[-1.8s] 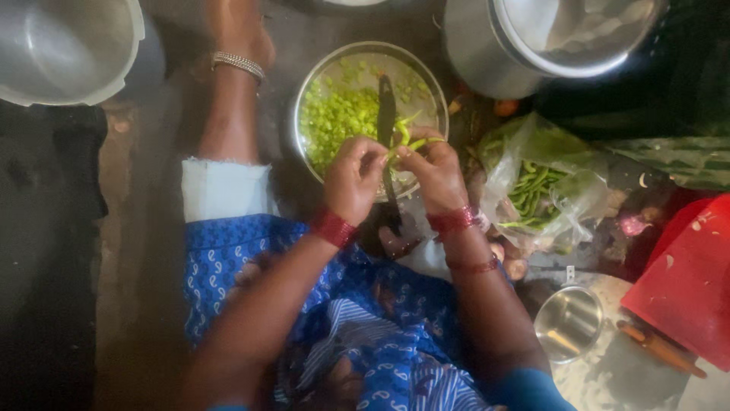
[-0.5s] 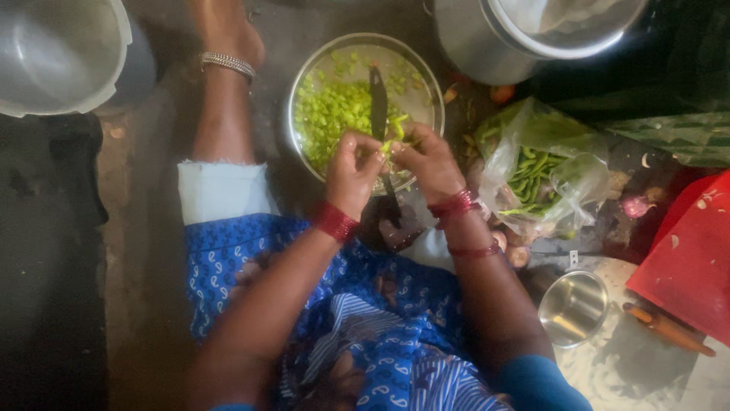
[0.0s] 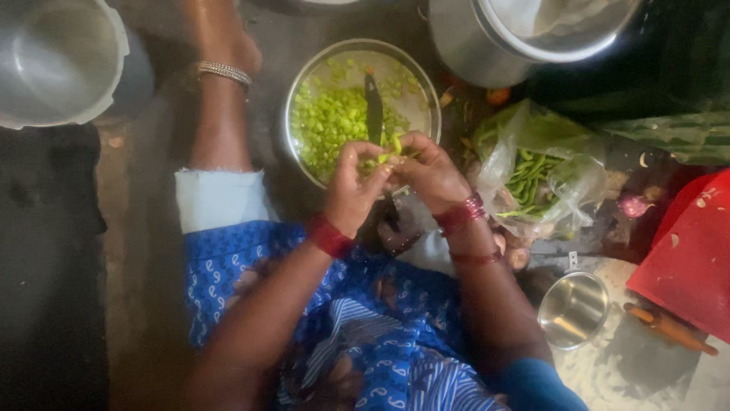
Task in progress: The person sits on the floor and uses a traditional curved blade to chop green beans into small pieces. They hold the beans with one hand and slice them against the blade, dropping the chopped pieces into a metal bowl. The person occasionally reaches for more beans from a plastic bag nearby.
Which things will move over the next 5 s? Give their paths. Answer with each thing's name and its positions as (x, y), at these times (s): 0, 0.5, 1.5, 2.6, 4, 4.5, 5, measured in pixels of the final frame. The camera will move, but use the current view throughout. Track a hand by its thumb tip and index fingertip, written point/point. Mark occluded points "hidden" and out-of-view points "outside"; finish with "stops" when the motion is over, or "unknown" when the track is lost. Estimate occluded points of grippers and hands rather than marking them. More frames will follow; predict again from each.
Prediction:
bunch of green beans: (390, 154) (385, 170) (383, 172) (384, 156) (382, 162) (385, 154) (389, 160)
left hand: (386, 171)/(378, 154) (376, 170)/(370, 159) (374, 170)/(368, 163) (373, 169)/(368, 160) (379, 173)/(377, 160) (375, 157)/(370, 151) (383, 173)/(375, 161)

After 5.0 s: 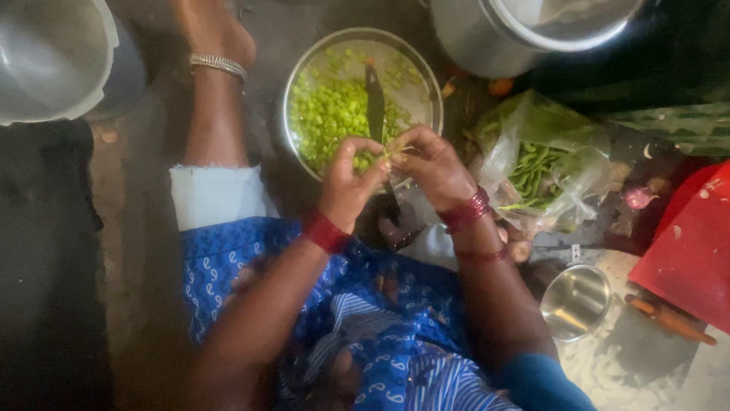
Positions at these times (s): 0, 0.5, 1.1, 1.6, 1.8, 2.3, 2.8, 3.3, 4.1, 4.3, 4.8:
plastic bag of green beans: (540, 166) (540, 166) (540, 166) (540, 166) (540, 166) (540, 166) (536, 163) (550, 165) (538, 150) (531, 151) (541, 158)
left hand: (384, 166)/(376, 153) (381, 148)/(374, 137) (373, 153)/(369, 144) (383, 159)/(375, 152) (379, 162)/(370, 148) (340, 158)/(336, 143) (348, 134)/(357, 114) (356, 129)/(361, 114) (364, 130)/(367, 115) (365, 130)/(369, 115) (360, 132)/(357, 113)
right hand: (396, 158)/(396, 147) (394, 145)/(396, 132) (401, 151)/(398, 145) (387, 156)/(394, 142) (397, 157)/(391, 153) (412, 156)/(409, 137) (519, 214)/(523, 209) (600, 199)/(622, 181) (541, 177)/(546, 171) (522, 195)/(526, 194) (556, 176)/(567, 169)

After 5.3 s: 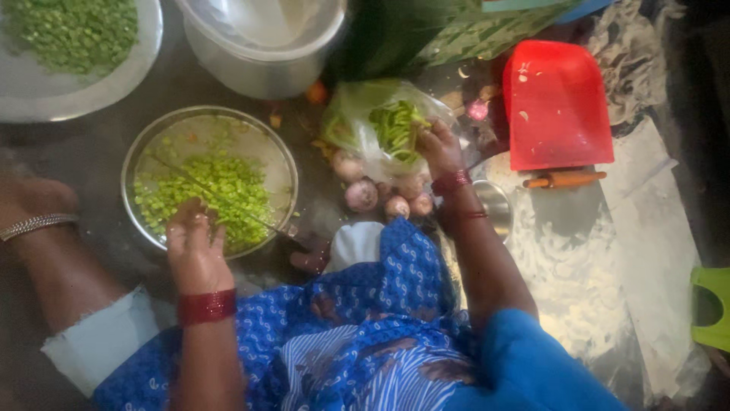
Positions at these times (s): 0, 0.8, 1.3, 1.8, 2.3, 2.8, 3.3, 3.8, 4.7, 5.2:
bunch of green beans: (421, 121) (236, 210) (235, 219) (251, 210) (254, 196) (270, 196) (264, 191) (269, 195) (257, 195) (256, 199)
left hand: (201, 219)/(191, 205) (220, 223)/(205, 215) (208, 231)/(201, 226) (225, 229)/(220, 224) (224, 226)/(216, 221) (244, 229)/(239, 228) (236, 220)/(225, 215) (236, 232)/(234, 228) (241, 223)/(230, 222) (225, 236)/(227, 231)
right hand: (422, 129)/(418, 120) (259, 216)/(236, 197) (254, 212)/(232, 206) (228, 232)/(220, 210) (239, 214)/(237, 201) (257, 218)/(258, 212) (243, 213)/(243, 204) (253, 222)/(251, 215) (251, 209)/(245, 201) (252, 219)/(247, 208)

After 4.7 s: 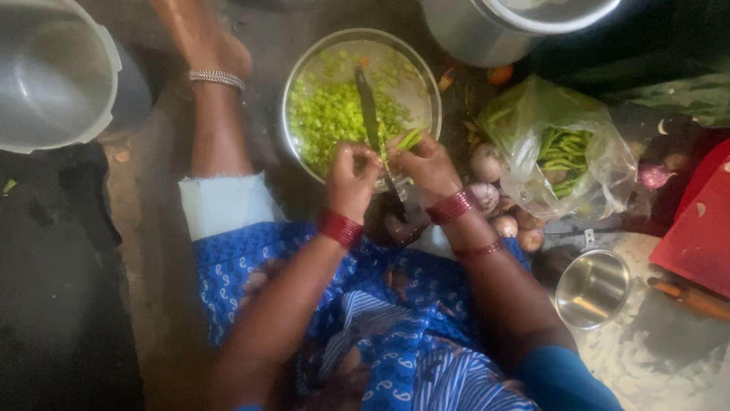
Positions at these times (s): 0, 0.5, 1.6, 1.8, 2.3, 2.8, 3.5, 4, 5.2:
bunch of green beans: (406, 143) (406, 146) (397, 147) (396, 133) (392, 145) (375, 157) (373, 152) (374, 158) (374, 149)
left hand: (377, 160)/(369, 154) (360, 164)/(364, 160) (375, 159)/(368, 151) (372, 150)/(366, 145) (364, 160)/(364, 154) (366, 159)/(360, 152) (368, 157)/(360, 145) (365, 160)/(358, 152) (371, 152)/(365, 145)
right hand: (394, 153)/(392, 143) (394, 163)/(395, 150) (387, 161)/(385, 150) (391, 147)/(390, 137) (389, 158)/(391, 143) (378, 158)/(378, 152) (380, 155)/(380, 147) (378, 160)/(380, 156) (379, 154)/(379, 147)

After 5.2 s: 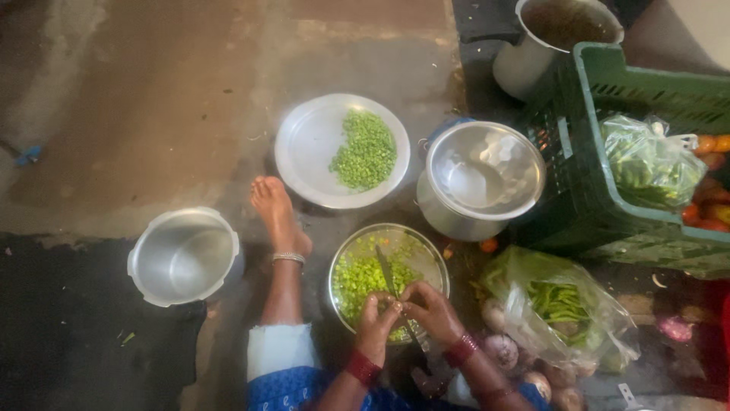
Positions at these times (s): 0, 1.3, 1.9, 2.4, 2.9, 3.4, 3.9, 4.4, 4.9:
bunch of green beans: hidden hidden hidden hidden (475, 291) (416, 293) (413, 289) (412, 290) (416, 296)
left hand: (396, 304)/(392, 299) (385, 308)/(384, 302) (374, 289)/(378, 277) (377, 294)/(376, 284) (407, 313)/(408, 292) (400, 309)/(398, 298) (398, 310)/(394, 300) (400, 312)/(393, 301) (393, 311)/(389, 308)
right hand: (404, 305)/(403, 300) (413, 293)/(412, 287) (573, 301)/(570, 298) (578, 317)/(578, 310) (495, 283)/(494, 274) (429, 288)/(431, 279) (412, 294)/(416, 280) (410, 295)/(414, 284) (410, 302)/(414, 297)

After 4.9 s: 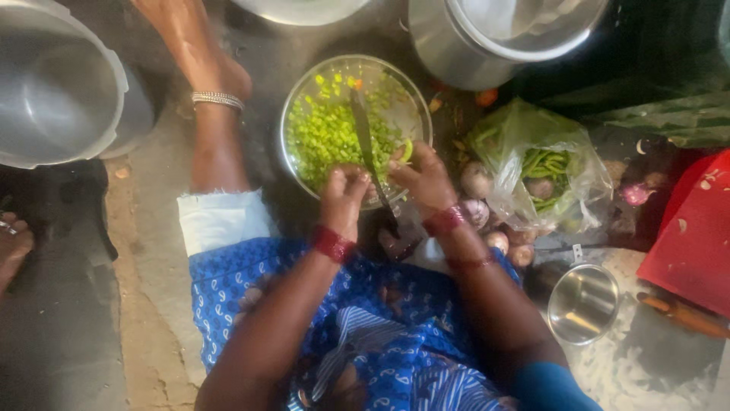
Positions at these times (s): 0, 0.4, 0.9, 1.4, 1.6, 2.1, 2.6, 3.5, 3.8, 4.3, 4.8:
bunch of green beans: (399, 156) (398, 152) (391, 167) (390, 164) (395, 162) (385, 178) (383, 167) (389, 171) (383, 169) (378, 168) (372, 171)
right hand: (390, 164)/(396, 157) (388, 162)/(393, 155) (382, 182)/(383, 169) (390, 163)/(394, 154) (392, 162)/(398, 153) (386, 175)/(392, 171) (388, 170)/(391, 163) (391, 174)/(393, 162) (391, 175)/(392, 163) (386, 174)/(388, 165) (382, 179)/(383, 170)

